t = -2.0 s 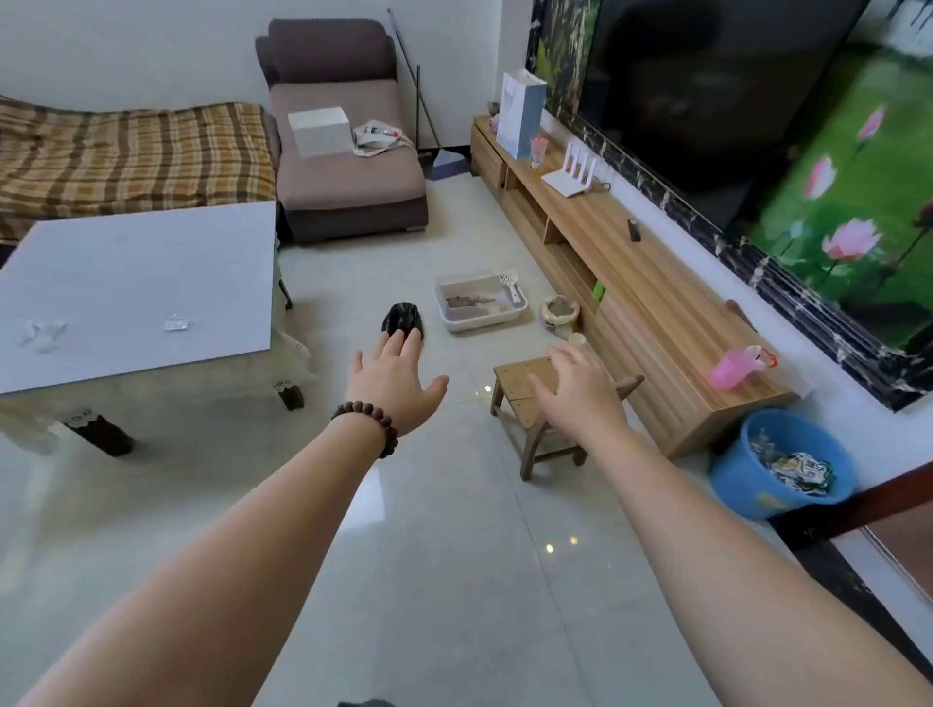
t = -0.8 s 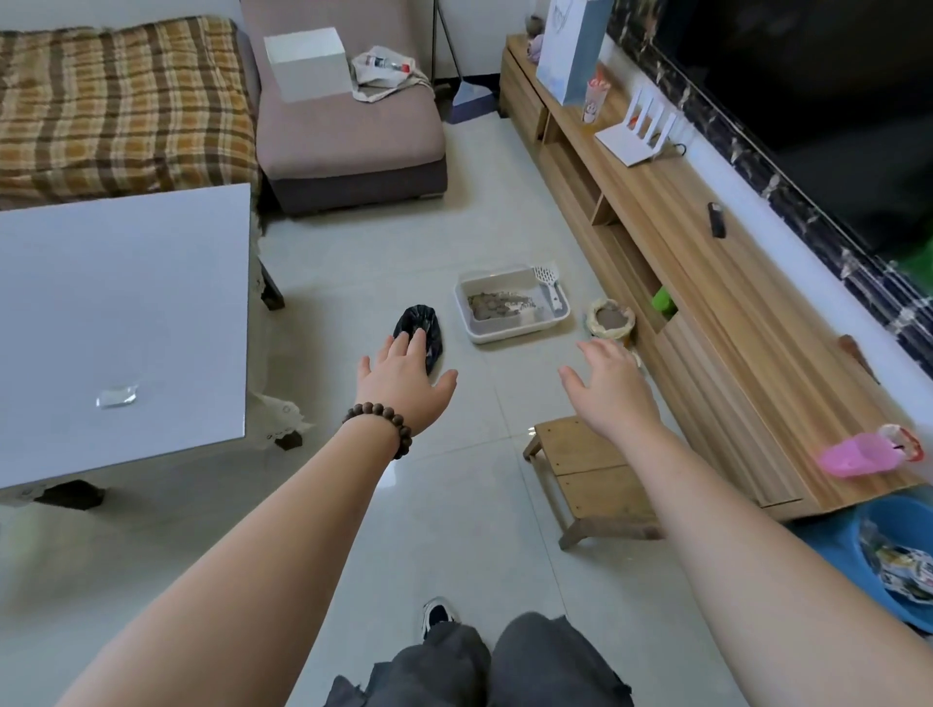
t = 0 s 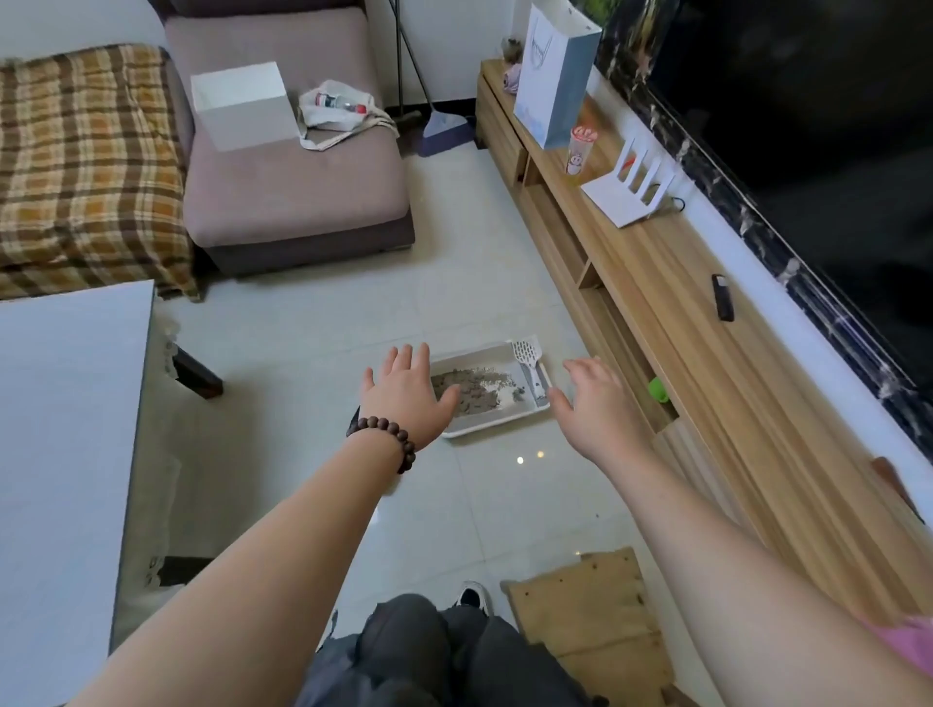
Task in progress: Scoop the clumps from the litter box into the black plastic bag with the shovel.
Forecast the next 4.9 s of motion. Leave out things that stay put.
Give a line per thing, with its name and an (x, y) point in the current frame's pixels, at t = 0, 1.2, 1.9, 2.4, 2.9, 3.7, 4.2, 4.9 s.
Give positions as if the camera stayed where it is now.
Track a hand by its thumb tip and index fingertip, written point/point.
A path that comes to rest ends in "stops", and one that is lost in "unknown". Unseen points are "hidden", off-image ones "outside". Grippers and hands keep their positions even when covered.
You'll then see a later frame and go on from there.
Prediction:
white slotted litter scoop: (531, 361) (531, 361) (531, 361) (531, 361) (528, 356) (510, 364) (501, 379) (458, 391)
left hand: (453, 379)/(420, 338) (458, 261)/(433, 244) (476, 327)/(448, 316) (455, 379)/(435, 364) (454, 393)/(436, 370) (456, 407)/(435, 388) stops
right hand: (555, 386)/(566, 363) (534, 261)/(542, 254) (544, 302)/(545, 293) (526, 358)/(528, 349) (525, 371)/(529, 360) (521, 380)/(522, 366) (514, 372)/(515, 372) (465, 388)/(465, 386)

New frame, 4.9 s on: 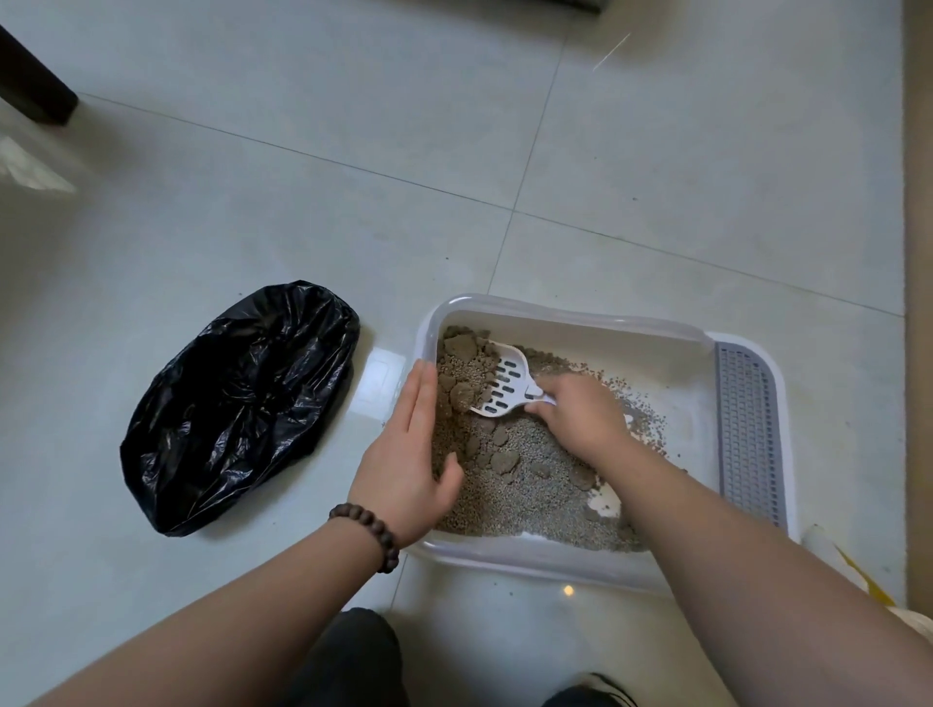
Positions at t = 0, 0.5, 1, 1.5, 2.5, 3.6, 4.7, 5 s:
white slotted litter scoop: (510, 383) (557, 410) (553, 409) (561, 397) (242, 352) (541, 334) (488, 440) (506, 425)
left hand: (456, 448)/(430, 358) (450, 446)/(426, 360) (444, 433)/(426, 349) (445, 436)/(428, 350) (435, 469)/(426, 420) (450, 464)/(427, 366) (442, 463)/(430, 368) (441, 464)/(429, 368)
right hand: (525, 399)/(529, 390) (594, 439)/(591, 425) (594, 437)/(593, 418) (596, 433)/(597, 408) (326, 342)/(303, 340) (578, 380)/(588, 398) (513, 451)/(523, 456) (543, 450)/(535, 438)

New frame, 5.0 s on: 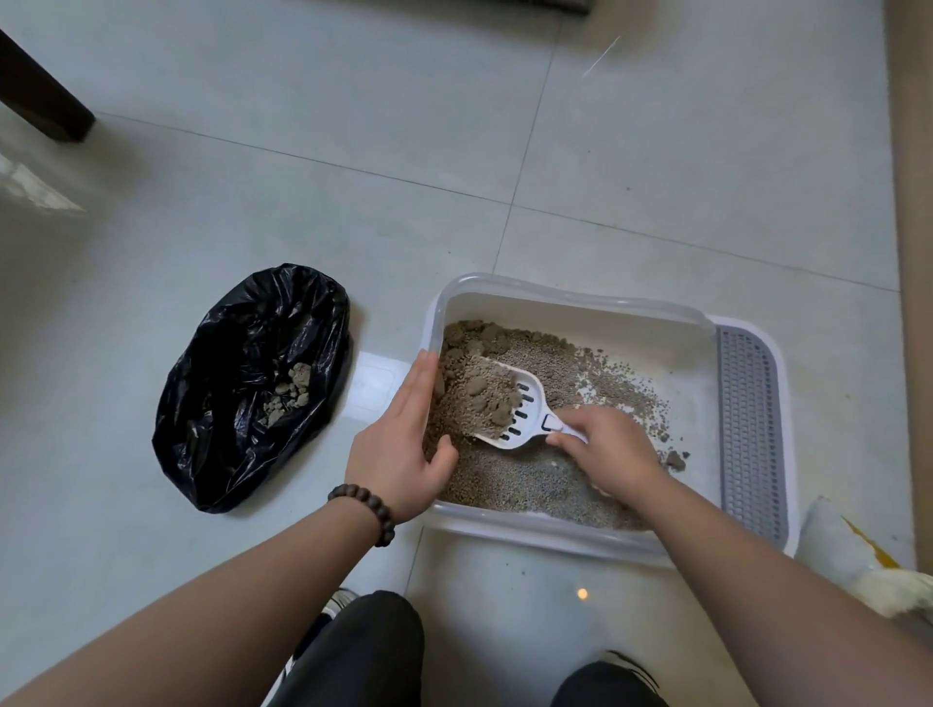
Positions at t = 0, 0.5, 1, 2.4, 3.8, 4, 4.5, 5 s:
white slotted litter scoop: (512, 407) (554, 386) (542, 383) (226, 328) (575, 394) (550, 365) (453, 361) (451, 354)
left hand: (450, 439)/(435, 347) (447, 437)/(434, 348) (422, 419)/(425, 350) (372, 434)/(365, 365) (388, 439)/(365, 361) (392, 444)/(370, 363) stops
right hand: (548, 428)/(540, 418) (591, 417)/(586, 401) (583, 413)/(581, 390) (328, 328)/(298, 322) (619, 409)/(640, 419) (586, 379)/(599, 385) (477, 367)/(493, 376) (483, 376)/(476, 358)

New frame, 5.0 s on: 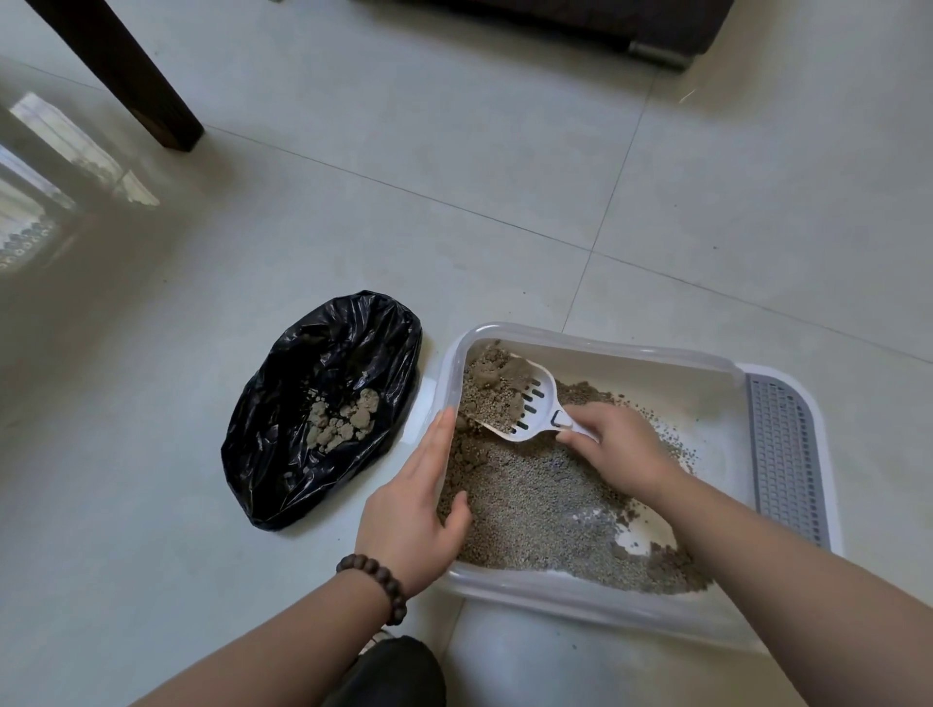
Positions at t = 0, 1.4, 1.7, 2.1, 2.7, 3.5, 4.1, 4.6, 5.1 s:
white slotted litter scoop: (525, 401) (578, 430) (563, 409) (371, 341) (325, 339) (681, 468) (596, 486) (515, 447) (510, 439)
right hand: (558, 429)/(549, 407) (621, 473)/(616, 451) (613, 448)/(608, 425) (439, 336)/(439, 333) (406, 329)/(385, 328) (748, 484)/(735, 468) (637, 499)/(654, 514) (540, 461)/(540, 464) (546, 463)/(532, 439)

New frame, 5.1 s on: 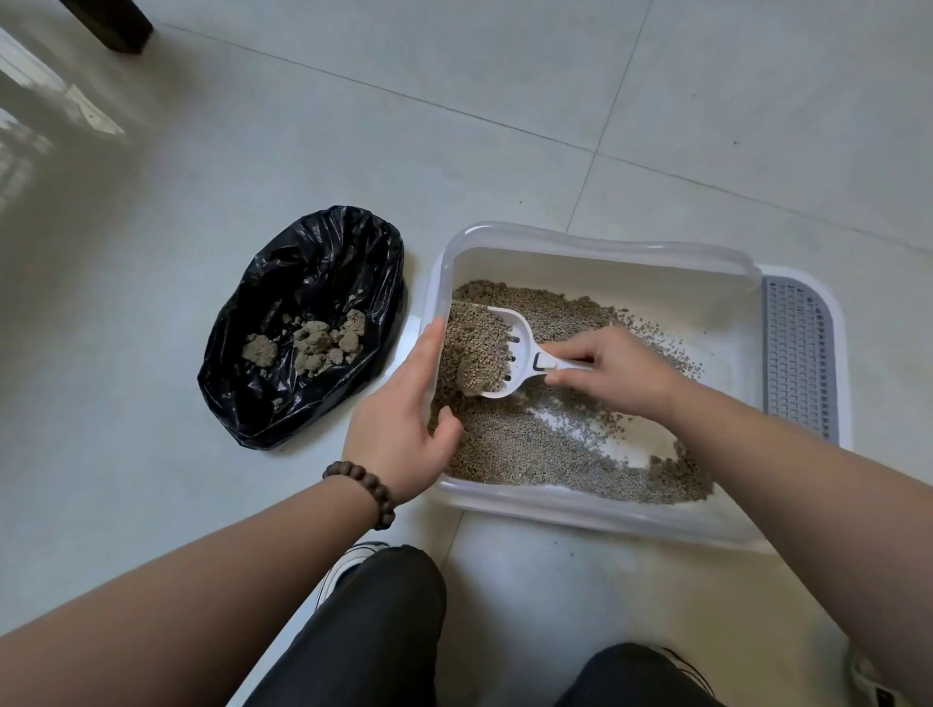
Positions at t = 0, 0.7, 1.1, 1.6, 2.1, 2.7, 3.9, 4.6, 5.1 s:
white slotted litter scoop: (504, 354) (541, 358) (571, 338) (564, 322) (506, 319) (555, 347) (500, 400) (595, 360) (588, 347)
right hand: (543, 377)/(528, 354) (590, 394)/(576, 362) (618, 378)/(603, 345) (602, 334)/(597, 336) (541, 331)/(528, 308) (603, 376)/(588, 345) (536, 419)/(521, 397) (644, 404)/(629, 370) (648, 379)/(629, 340)

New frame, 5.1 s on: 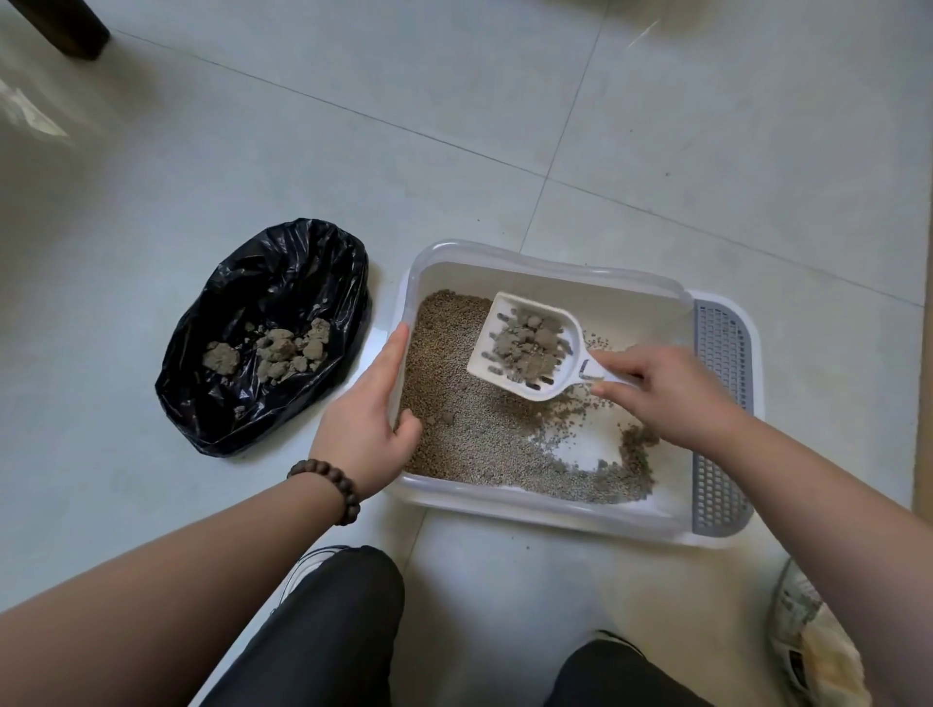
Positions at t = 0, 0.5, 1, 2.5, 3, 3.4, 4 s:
white slotted litter scoop: (539, 351) (542, 339) (322, 261) (454, 212) (626, 449) (513, 428) (464, 403)
right hand: (591, 379)/(574, 345) (593, 373)/(576, 343) (391, 270)/(359, 252) (515, 266)/(500, 230) (694, 433)/(706, 443) (546, 435)/(558, 442) (501, 417)/(484, 398)

